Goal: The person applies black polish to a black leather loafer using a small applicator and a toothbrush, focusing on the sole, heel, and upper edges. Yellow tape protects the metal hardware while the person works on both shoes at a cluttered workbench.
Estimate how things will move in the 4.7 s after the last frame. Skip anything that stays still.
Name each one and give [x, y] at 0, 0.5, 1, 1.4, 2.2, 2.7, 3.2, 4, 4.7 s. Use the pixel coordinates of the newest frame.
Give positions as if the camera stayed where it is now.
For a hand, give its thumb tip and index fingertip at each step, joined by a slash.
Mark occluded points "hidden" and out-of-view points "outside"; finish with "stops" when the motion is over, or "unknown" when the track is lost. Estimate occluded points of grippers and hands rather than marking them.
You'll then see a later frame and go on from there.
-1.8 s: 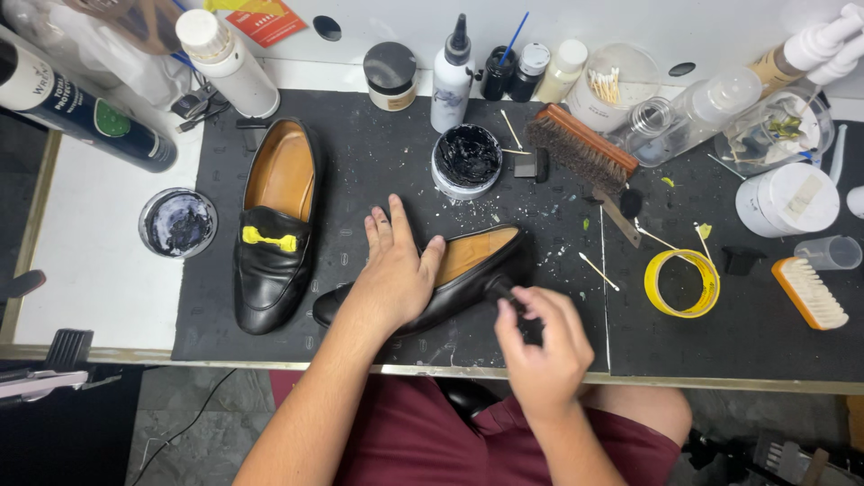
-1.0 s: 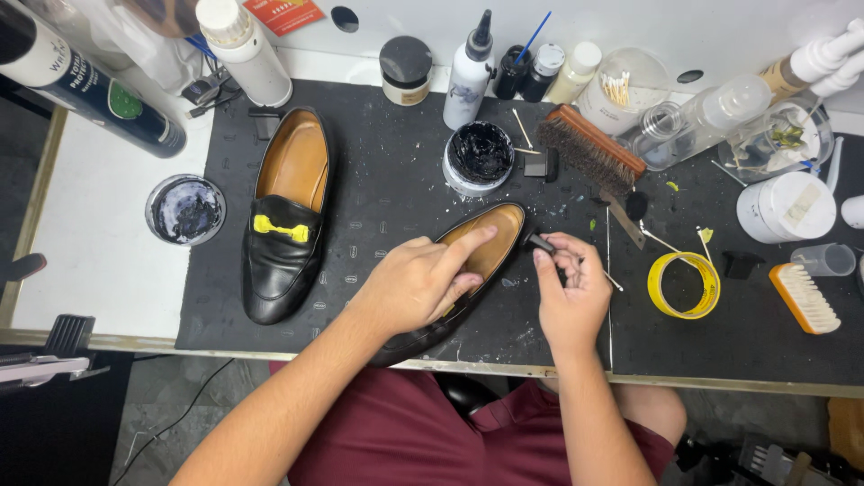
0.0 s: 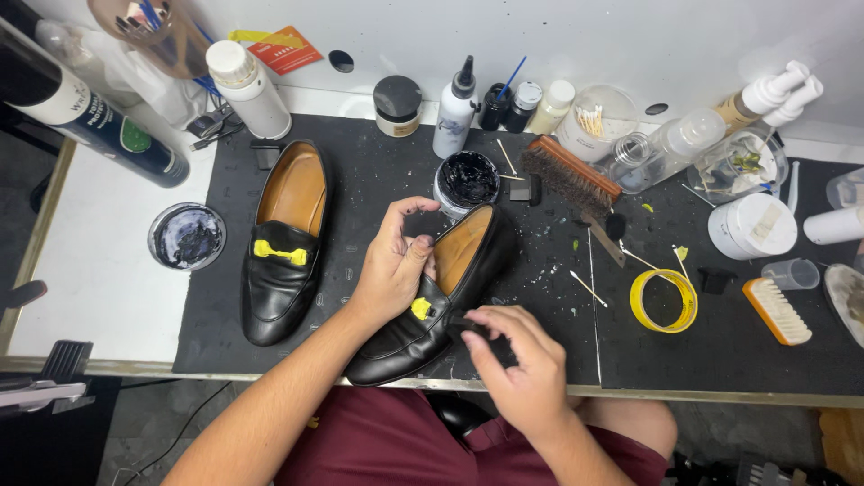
black leather loafer with yellow tape: [436, 300] [432, 291] [435, 298] [435, 300] [431, 303] [433, 308] [430, 303] [427, 307] [419, 316]
small black polish applicator: [467, 331] [450, 348] [482, 311] [493, 299] [503, 264] [525, 260] [486, 313] [497, 276] [533, 278]
left hand: [433, 237]/[432, 209] [416, 225]/[419, 197] [407, 227]/[420, 205] [408, 229]/[422, 205] [407, 238]/[425, 213] [402, 248]/[420, 221] [396, 244]/[414, 219] [372, 239]/[404, 219] [396, 273]/[400, 241]
right hand: [476, 325]/[483, 305] [465, 344]/[470, 326] [490, 310]/[494, 289] [493, 310]/[499, 289] [519, 268]/[513, 261] [527, 273]/[543, 250] [494, 326]/[500, 301] [503, 294]/[514, 273] [536, 291]/[556, 263]

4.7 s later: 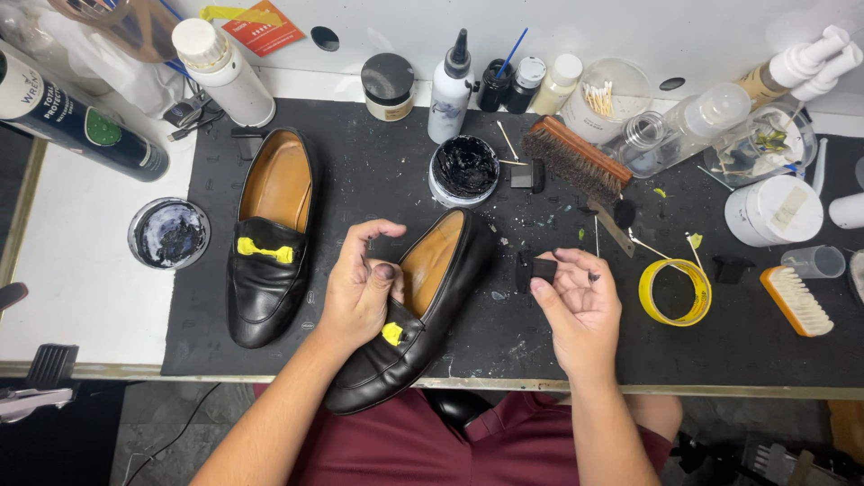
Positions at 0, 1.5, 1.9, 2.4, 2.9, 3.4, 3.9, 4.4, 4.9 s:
small black polish applicator: [535, 271] [512, 275] [490, 303] [544, 308] [460, 376] [457, 405] [504, 283] [504, 278] [501, 274]
left hand: [388, 270]/[393, 233] [392, 254]/[409, 229] [388, 257]/[408, 228] [358, 243]/[392, 224] [355, 243]/[392, 225] [357, 245]/[393, 226] [379, 259]/[406, 233] stops
right hand: [538, 285]/[559, 256] [513, 279]/[516, 257] [489, 312]/[492, 288] [545, 311]/[540, 299] [465, 382]/[469, 375] [461, 409]/[462, 399] [498, 285]/[505, 269] [502, 285]/[510, 269] [498, 280]/[505, 264]

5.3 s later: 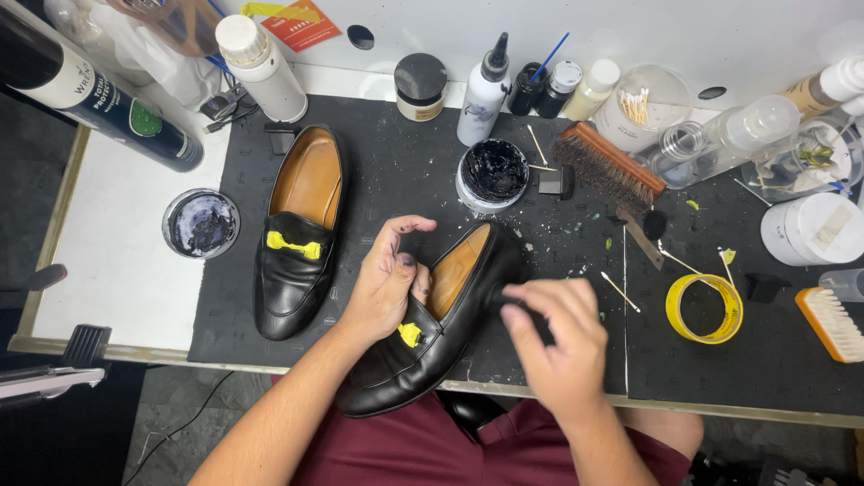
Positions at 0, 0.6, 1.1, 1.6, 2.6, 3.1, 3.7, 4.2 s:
black leather loafer with yellow tape: [431, 323] [429, 323] [434, 322] [432, 316] [432, 310] [461, 292] [479, 295] [463, 298]
small black polish applicator: [510, 301] [530, 276] [524, 268] [528, 277] [549, 343] [569, 328] [618, 325] [547, 179]
left hand: [406, 260]/[428, 229] [407, 260]/[426, 229] [410, 265]/[423, 232] [393, 260]/[407, 229] [384, 236]/[403, 217] [480, 270]/[479, 247] [542, 293]/[528, 247] [445, 270]/[441, 226]
right hand: [504, 311]/[507, 293] [525, 279]/[530, 266] [519, 274]/[524, 258] [528, 280]/[531, 267] [554, 349]/[552, 329] [577, 338]/[580, 318] [621, 336]/[628, 313] [550, 189]/[553, 170]

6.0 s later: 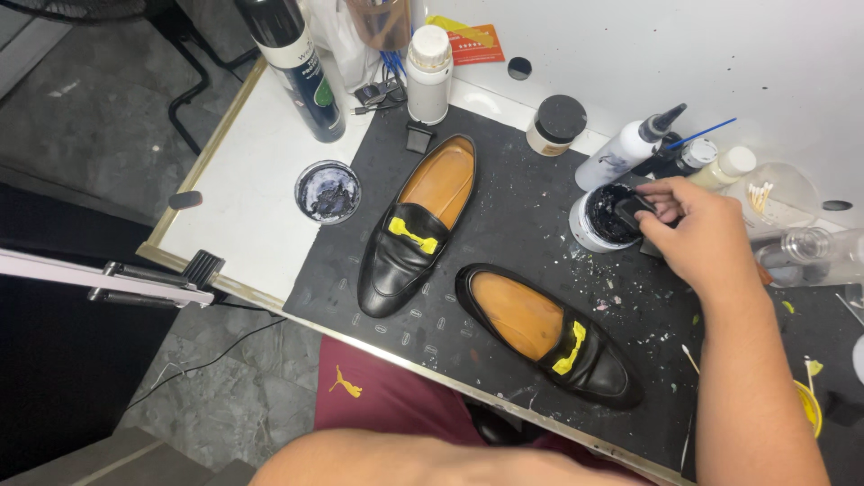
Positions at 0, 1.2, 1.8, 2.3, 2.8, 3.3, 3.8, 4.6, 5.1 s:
black leather loafer with yellow tape: [549, 337] [587, 333] stops
small black polish applicator: [637, 209] [708, 386] [707, 353] [708, 374] [686, 344] [674, 357] [659, 328] [665, 359] [667, 375]
right hand: [641, 216]/[644, 185] [723, 403]/[734, 381] [711, 374]/[711, 354] [715, 375]/[708, 354] [691, 356]/[698, 340] [681, 347]/[681, 329] [672, 346]/[674, 330] [683, 371]/[686, 354] [680, 392]/[674, 374]

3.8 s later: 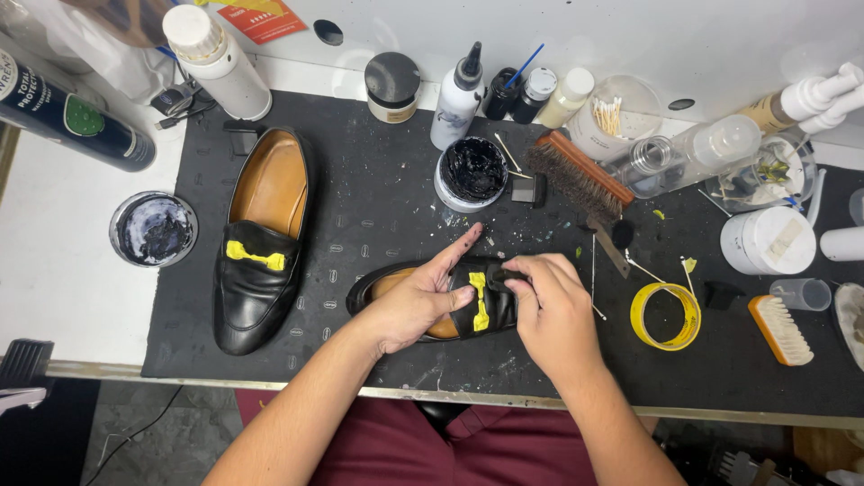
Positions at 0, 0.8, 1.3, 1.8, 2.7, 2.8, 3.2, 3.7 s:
small black polish applicator: [504, 277] [513, 306] [519, 321] [506, 328] [549, 288] [533, 291] [521, 298] [516, 329]
left hand: [476, 298]/[482, 228] [473, 283]/[478, 224] stops
right hand: [519, 290]/[515, 275] [530, 313]/[526, 297] [533, 332]/[521, 318] [517, 338]/[519, 324] [552, 296]/[546, 280] [547, 299]/[535, 282] [534, 306]/[530, 292] [528, 328]/[520, 311]

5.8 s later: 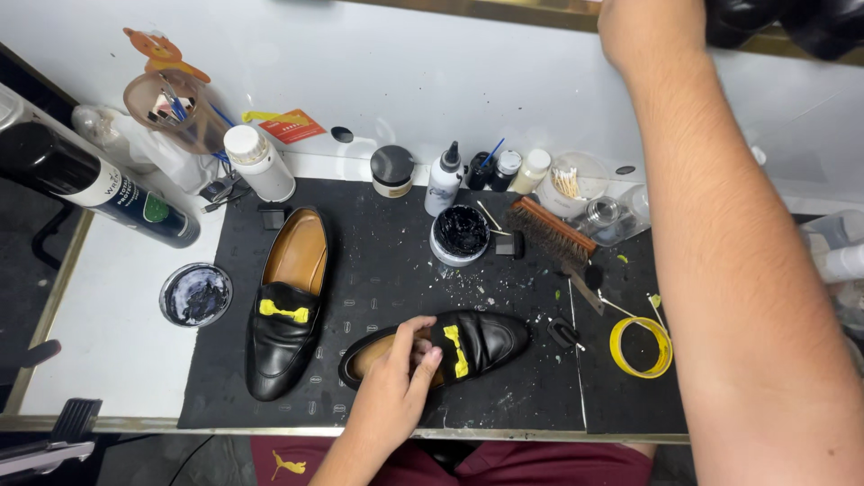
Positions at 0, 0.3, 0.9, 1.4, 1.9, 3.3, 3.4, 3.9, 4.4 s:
black leather loafer with yellow tape: [435, 350] [434, 358] [438, 369] [436, 369] [435, 370] [424, 368] stops
pink and white toothbrush: hidden hidden [537, 388] [523, 370] [535, 386] [522, 323] [531, 370] [524, 386] [491, 427]
left hand: [434, 352]/[428, 322] [439, 332]/[437, 305] [444, 342]/[451, 311] [442, 348]/[450, 311] [442, 348]/[451, 312] [393, 340]/[414, 305] [392, 336]/[413, 302] [389, 336]/[412, 304] [398, 334]/[416, 303]
right hand: [608, 24]/[610, 1] [622, 44]/[620, 23] [544, 407]/[545, 386] [531, 398]/[534, 389] [541, 412]/[548, 406] [531, 341]/[530, 323] [539, 384]/[539, 366] [528, 403]/[531, 386] [498, 451]/[500, 444]

